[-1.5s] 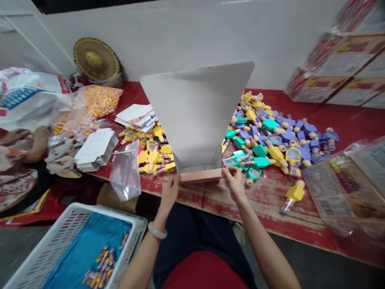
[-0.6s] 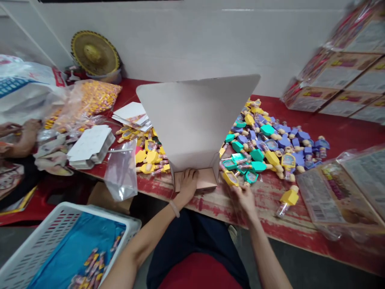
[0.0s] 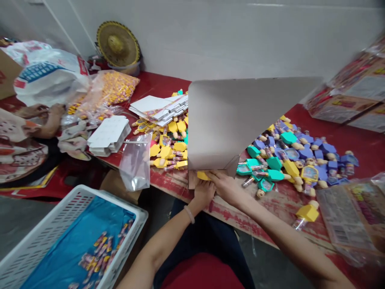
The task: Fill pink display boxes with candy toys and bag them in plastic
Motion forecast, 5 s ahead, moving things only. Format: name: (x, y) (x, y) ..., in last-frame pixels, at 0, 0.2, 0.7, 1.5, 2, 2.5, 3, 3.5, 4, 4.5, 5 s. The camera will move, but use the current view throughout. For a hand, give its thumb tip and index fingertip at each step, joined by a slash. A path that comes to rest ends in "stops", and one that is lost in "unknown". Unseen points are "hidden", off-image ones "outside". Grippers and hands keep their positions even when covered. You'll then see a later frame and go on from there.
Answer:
pink cardboard display box: (214, 146) (215, 147) (210, 142) (214, 144) (213, 145) (214, 143) (217, 145) (210, 142) (200, 140) (207, 143) (206, 143)
yellow candy toy: (203, 175) (196, 177) (196, 161) (195, 162) (194, 163) (193, 163) hidden hidden hidden hidden hidden
yellow candy toy: (308, 214) (308, 214) (308, 214) (213, 178) (219, 194) (206, 178) (201, 174) (196, 169) (193, 170) (195, 172) hidden
yellow candy toy: hidden hidden hidden hidden hidden hidden hidden (248, 153) (248, 153) (248, 153) (275, 167)
left hand: (214, 186)/(216, 184) (212, 185)/(215, 183) (187, 165)/(176, 157) (196, 153)/(192, 159) (194, 153)/(192, 160) (195, 153)/(193, 160) (194, 154)/(193, 159) (194, 153)/(191, 159) (187, 156)/(185, 161) (189, 162)/(177, 153) (199, 162)/(187, 155)
right hand: (218, 185)/(203, 175) (207, 180)/(197, 175) (233, 172)/(236, 157) (227, 171)/(224, 172) (225, 161)/(226, 167) (208, 169)/(211, 175) (194, 163)/(195, 161) (247, 203)/(244, 195) (282, 247)/(274, 239) (234, 165)/(232, 162) (282, 163)/(276, 163)

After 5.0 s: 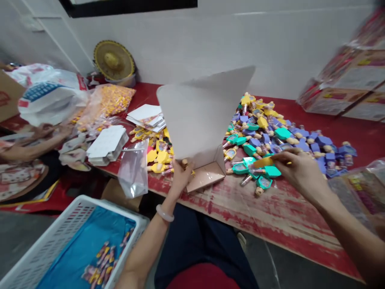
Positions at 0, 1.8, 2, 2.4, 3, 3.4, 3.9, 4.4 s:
yellow candy toy: (263, 162) (193, 174) (193, 175) (191, 175) (192, 177) (193, 179) (194, 176) hidden
green candy toy: (241, 169) (220, 154) (203, 161) (198, 160) stops
green candy toy: (273, 171) (273, 171) (273, 171) (273, 171) (269, 170) (209, 170) (206, 169) (200, 168)
right hand: (272, 158)/(268, 158) (212, 155)/(225, 147) (197, 163)/(206, 159) (194, 167)/(199, 162) (260, 163)/(265, 164) (207, 163)/(207, 158) (205, 172)/(204, 166) (199, 164)/(204, 166)

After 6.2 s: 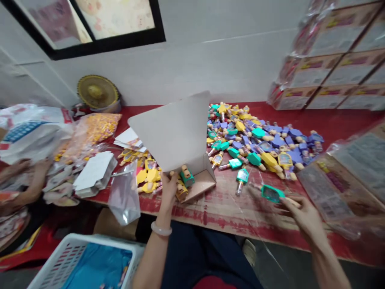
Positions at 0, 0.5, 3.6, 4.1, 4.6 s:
pink cardboard display box: (183, 157) (181, 158) hidden (163, 185) (165, 166)
yellow candy toy: (181, 190) (181, 190) hidden hidden (160, 193)
green candy toy: (272, 193) (200, 198) hidden (180, 190) (180, 190)
red candy toy: hidden hidden (186, 136) (199, 127) (195, 174)
right hand: (270, 195)/(273, 197) (212, 204)/(200, 206) (183, 133)/(189, 132) (191, 129)/(195, 130) (199, 178)/(199, 179)

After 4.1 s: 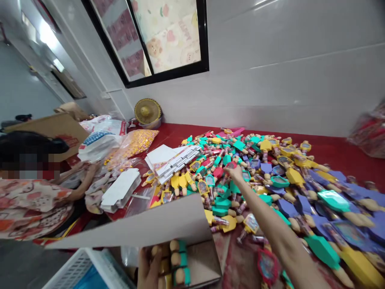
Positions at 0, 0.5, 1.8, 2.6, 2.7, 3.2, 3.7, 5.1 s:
pink cardboard display box: (171, 241) (176, 226) (185, 219) (183, 216) (182, 212) (182, 215) stops
red candy toy: (231, 167) (212, 266) (197, 249) hidden hidden hidden hidden hidden
red candy toy: (268, 265) hidden (281, 280) (199, 241) (198, 243) (199, 244) (200, 237) hidden
left hand: (158, 251)/(152, 242) (170, 257)/(155, 236) (186, 261)/(189, 239) (183, 261)/(188, 241) (183, 259)/(187, 239) (185, 262)/(189, 241) (185, 260)/(189, 240) (197, 256)/(204, 237)
right hand: (221, 167)/(225, 167) (218, 273)/(218, 270) outside (202, 256)/(193, 243) (203, 257)/(196, 243) (210, 262)/(197, 247) (205, 259)/(195, 241) outside

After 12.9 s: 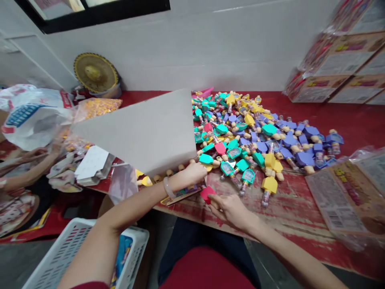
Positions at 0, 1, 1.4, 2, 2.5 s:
pink cardboard display box: (165, 157) (179, 154) (180, 181) (189, 180) (191, 178)
pink-red candy toy: (208, 194) (203, 182) (207, 184) hidden hidden
left hand: (208, 172)/(206, 176) (161, 172)/(165, 174) (112, 191)/(148, 179) (173, 204)/(171, 204) (174, 200)/(173, 199)
right hand: (211, 205)/(208, 202) (203, 184)/(204, 170) (238, 180)/(228, 180) (221, 192)/(216, 188) (215, 188)/(214, 189)

